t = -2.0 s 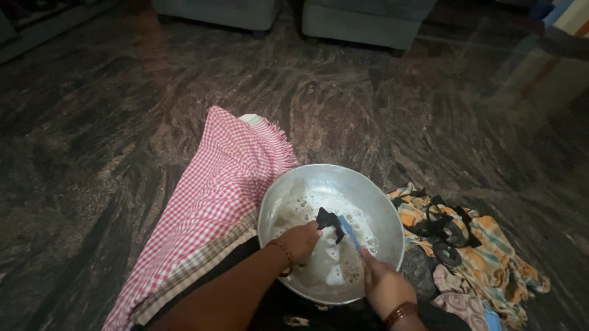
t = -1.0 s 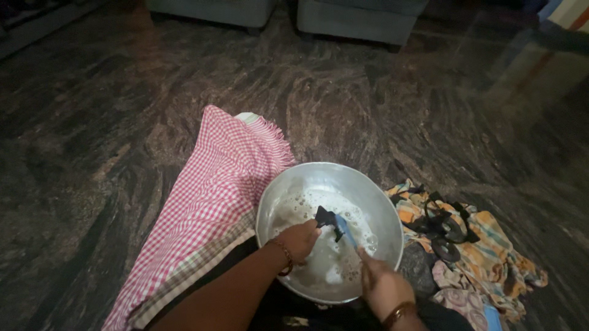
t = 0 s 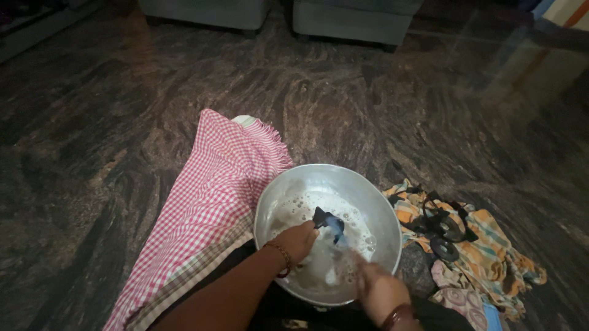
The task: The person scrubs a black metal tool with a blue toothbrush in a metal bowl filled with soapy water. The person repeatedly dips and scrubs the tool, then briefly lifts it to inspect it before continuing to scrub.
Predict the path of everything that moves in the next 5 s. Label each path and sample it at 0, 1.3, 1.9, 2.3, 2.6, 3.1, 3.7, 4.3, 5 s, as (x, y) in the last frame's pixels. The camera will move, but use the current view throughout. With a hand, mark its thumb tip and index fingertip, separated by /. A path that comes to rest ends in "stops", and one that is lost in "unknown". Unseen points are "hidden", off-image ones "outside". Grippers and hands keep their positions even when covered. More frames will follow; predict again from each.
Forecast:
black metal stove pan support: (326, 222) (327, 224) (333, 217) (308, 224) (303, 218) (309, 221) (321, 213) (319, 215) (316, 217)
blue toothbrush: (342, 240) (331, 241) (364, 231) (361, 240) (352, 255) (356, 236) (347, 227) (345, 229) (350, 227)
left hand: (316, 230)/(311, 232) (319, 229)/(317, 226) (325, 218)/(323, 222) (314, 253)/(317, 250) (303, 242)/(298, 233) (313, 251)/(315, 251) (324, 224)/(313, 219) (319, 227)/(313, 220) (313, 229)/(308, 222)
right hand: (359, 268)/(353, 248) (356, 272)/(350, 249) (373, 257)/(372, 242) (380, 265)/(372, 253) (374, 268)/(368, 264) (376, 253)/(372, 249) (364, 258)/(361, 240) (361, 255)/(357, 236) (361, 252)/(357, 236)

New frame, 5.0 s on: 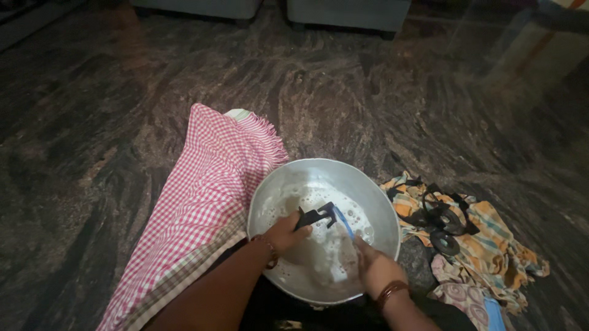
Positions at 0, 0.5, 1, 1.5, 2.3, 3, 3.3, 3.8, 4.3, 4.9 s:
black metal stove pan support: (312, 217) (297, 226) stops
blue toothbrush: (347, 227) (336, 231) (337, 228) (335, 226) (319, 230) (328, 227) (337, 226) (346, 223) (352, 247) (339, 227)
left hand: (309, 230)/(303, 222) (287, 238)/(277, 225) (290, 235)/(278, 220) (291, 234)/(277, 218) (289, 233)/(277, 219) (289, 233)/(277, 218) (289, 233)/(276, 218) (289, 233)/(278, 225) (290, 233)/(278, 221) (290, 234)/(278, 218)
right hand: (358, 253)/(354, 237) (354, 262)/(346, 240) (353, 260)/(347, 238) (351, 258)/(346, 239) (343, 264)/(335, 241) (342, 261)/(337, 241) (349, 257)/(346, 238) (361, 250)/(357, 234) (367, 265)/(363, 259) (352, 259)/(347, 238)

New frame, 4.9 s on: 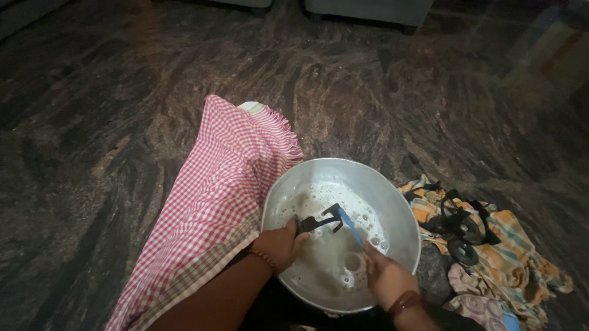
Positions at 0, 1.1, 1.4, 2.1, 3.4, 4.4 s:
blue toothbrush: (353, 230) (320, 237) (351, 227) (347, 220) (352, 231) (328, 238)
right hand: (366, 264)/(362, 242) (348, 273)/(340, 249) (365, 257)/(361, 238) (368, 251)/(360, 230) (361, 264)/(360, 248) (348, 277)/(342, 250)

